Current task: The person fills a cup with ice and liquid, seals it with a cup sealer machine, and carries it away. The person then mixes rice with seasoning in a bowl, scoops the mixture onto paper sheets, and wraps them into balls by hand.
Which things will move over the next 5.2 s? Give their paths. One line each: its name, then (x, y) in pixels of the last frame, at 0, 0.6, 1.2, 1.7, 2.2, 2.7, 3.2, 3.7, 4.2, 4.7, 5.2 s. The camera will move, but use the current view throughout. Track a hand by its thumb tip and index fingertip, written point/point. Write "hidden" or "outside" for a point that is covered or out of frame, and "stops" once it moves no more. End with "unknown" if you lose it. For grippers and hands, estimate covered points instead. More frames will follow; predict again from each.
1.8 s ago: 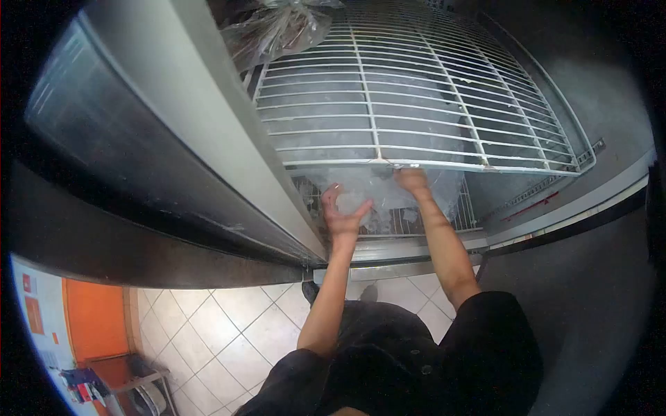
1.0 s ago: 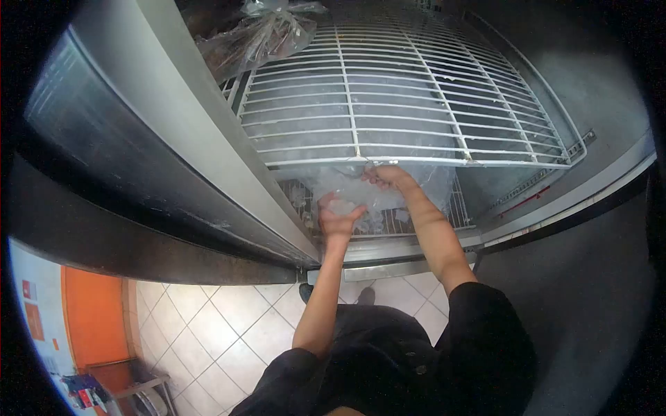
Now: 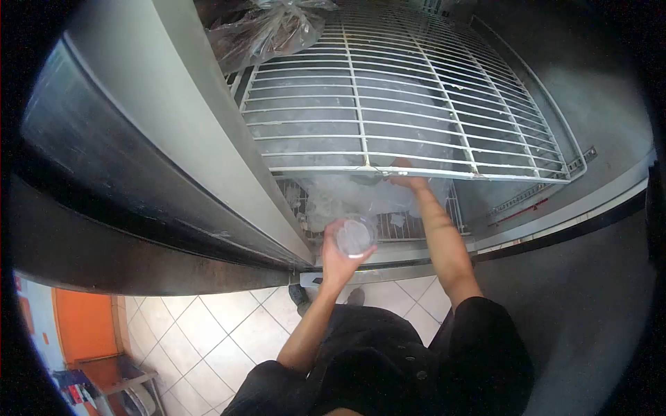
clear plastic cup: (354, 237) (347, 243) (345, 170) (377, 195) (364, 275) (345, 241) (346, 207) (352, 180) (254, 368) (115, 414) hidden
metal ice scoop: (367, 177) (365, 172) (379, 141) (370, 161) (363, 174) (361, 173) (364, 157) (380, 140) hidden hidden hidden
left hand: (373, 247)/(342, 222) (368, 253)/(331, 229) (364, 174)/(329, 162) (389, 207)/(373, 169) (383, 298)/(361, 254) (366, 251)/(337, 225) (365, 217)/(333, 199) (374, 184)/(336, 170) (280, 392)/(246, 349) outside/(108, 409) unknown
right hand: (383, 175)/(386, 177) (369, 168)/(366, 175) (414, 139)/(411, 133) (385, 170)/(388, 166) (378, 173)/(382, 168) (374, 169)/(378, 167) (387, 160)/(388, 166) (401, 145)/(404, 141) (307, 315)/(312, 317) (228, 317)/(234, 319) (131, 311)/(135, 310)

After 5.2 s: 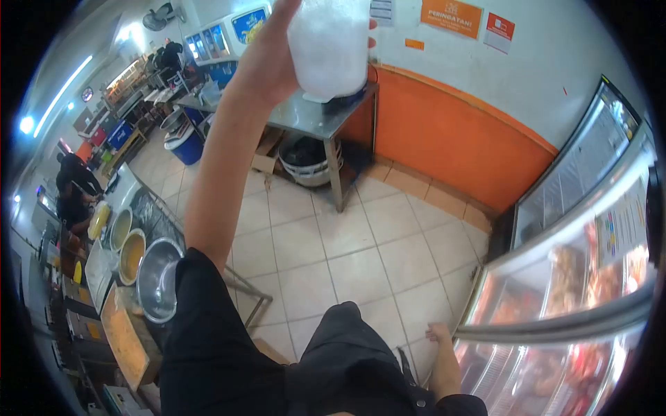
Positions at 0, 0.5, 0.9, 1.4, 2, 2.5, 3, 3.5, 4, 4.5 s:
clear plastic cup: (330, 44) outside (468, 54) (485, 73) (492, 75) (505, 89) (519, 142) (518, 177) (514, 174) (521, 195)
black-framed glass fridge door: (572, 166) (572, 166) (595, 172) (597, 179) (579, 166) (563, 201) (420, 377) stops
left hand: outside/(350, 2) outside (466, 37)/(460, 34) (486, 72)/(483, 75) (490, 74)/(496, 78) (502, 91)/(509, 90) (519, 147)/(520, 142) (517, 182)/(519, 174) (513, 180)/(515, 172) (520, 200)/(523, 190)
right hand: (427, 325)/(426, 329) (489, 158)/(490, 160) (553, 146)/(556, 143) (563, 141)/(566, 141) (502, 135)/(514, 146) (503, 156)/(508, 173) (537, 221)/(535, 234) (538, 240)/(536, 240) (537, 226)/(535, 225) (530, 225)/(528, 225)

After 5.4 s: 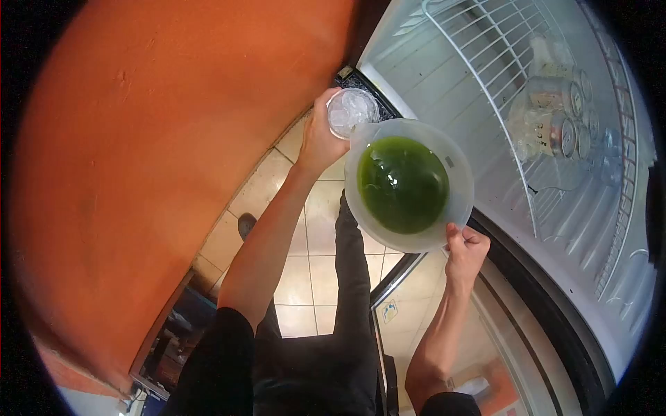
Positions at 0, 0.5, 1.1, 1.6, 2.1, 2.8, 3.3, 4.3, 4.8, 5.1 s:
clear plastic cup: (352, 112) (358, 118) (372, 121) (373, 122) (381, 113) (356, 93) (345, 96) hidden outside outside
translucent plastic pitcher: (409, 185) (410, 163) (431, 161) (433, 157) (448, 156) (456, 134) (504, 117) hidden hidden hidden
left hand: (368, 133)/(337, 89) (365, 137)/(346, 94) (377, 138)/(361, 96) (381, 140)/(362, 98) (393, 134)/(369, 89) (374, 113)/(338, 67) (374, 143)/(310, 36) unknown
right hand: (448, 225)/(444, 230) (457, 221)/(455, 241) (462, 227)/(462, 246) (463, 228)/(463, 242) (470, 226)/(464, 244) (499, 200)/(492, 206) (513, 164)/(507, 161) outside outside outside

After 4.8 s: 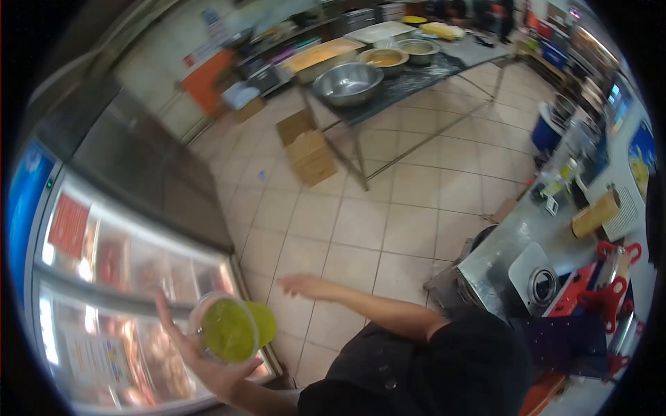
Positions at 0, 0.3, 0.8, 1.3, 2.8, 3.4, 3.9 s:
clear plastic cup: (235, 328) (341, 145) (485, 118) (560, 184) (531, 295) stops
metal cup sealer tray: (535, 279) (535, 279) (535, 279) (535, 279) (525, 286) (521, 288) (517, 288)
left hand: (260, 353)/(158, 294) (360, 175)/(302, 118) (486, 132)/(484, 93) (542, 178)/(543, 189) unknown
right hand: (284, 287)/(275, 284) (344, 186)/(349, 113) (470, 116)/(499, 98) (555, 169)/(579, 179) (518, 261)/(512, 276) (519, 259)/(516, 269) (518, 257)/(514, 269)

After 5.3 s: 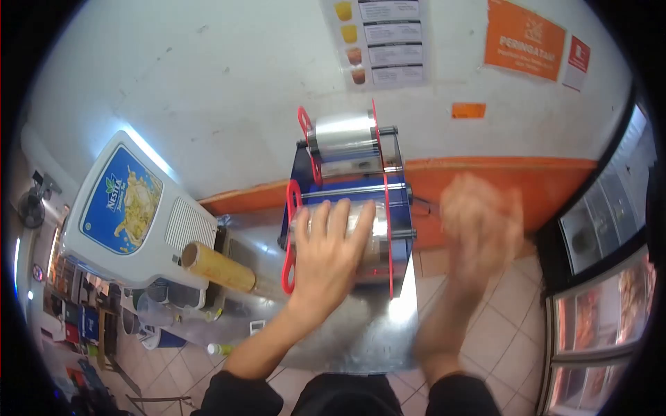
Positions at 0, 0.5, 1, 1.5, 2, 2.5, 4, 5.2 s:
clear plastic cup: hidden hidden hidden hidden (369, 285) (368, 294) (181, 412) (107, 349)
metal cup sealer tray: hidden hidden hidden (370, 284) (368, 301) (369, 309) hidden hidden
cup sealer lever with black grip: (458, 210) (415, 271) (441, 245) (407, 146) (407, 146) (407, 146) hidden hidden
left hand: (357, 244)/(367, 205) (345, 236)/(352, 219) (367, 272)/(372, 207) (328, 153)/(310, 95) (340, 157)/(331, 134) (244, 120)/(240, 113) (181, 408)/(191, 402) (136, 393)/(143, 396)
right hand: (511, 193)/(467, 229) (452, 351)/(432, 339) (477, 277)/(457, 293) (391, 287)/(387, 284) (376, 326)/(372, 324) (381, 346)/(390, 350) outside/(158, 412) (100, 341)/(102, 345)

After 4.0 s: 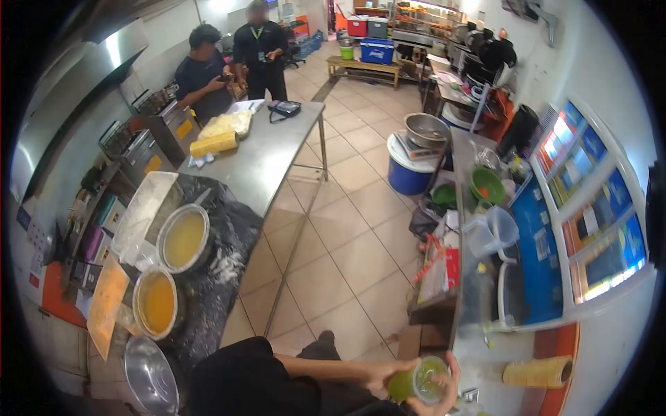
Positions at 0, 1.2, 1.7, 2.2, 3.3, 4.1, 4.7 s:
clear plastic cup: (420, 382) (377, 84) (379, 61) (375, 33) (368, 14) stops
left hand: (416, 361)/(426, 379) (329, 123)/(327, 133) (343, 74)/(341, 79) (337, 71)/(337, 74) (335, 53)/(336, 55) stops
right hand: (411, 393)/(433, 371) (384, 78)/(380, 80) (382, 56)/(382, 58) (378, 29)/(377, 30) (367, 11)/(370, 12) (367, 13)/(371, 13) (379, 35)/(385, 36)

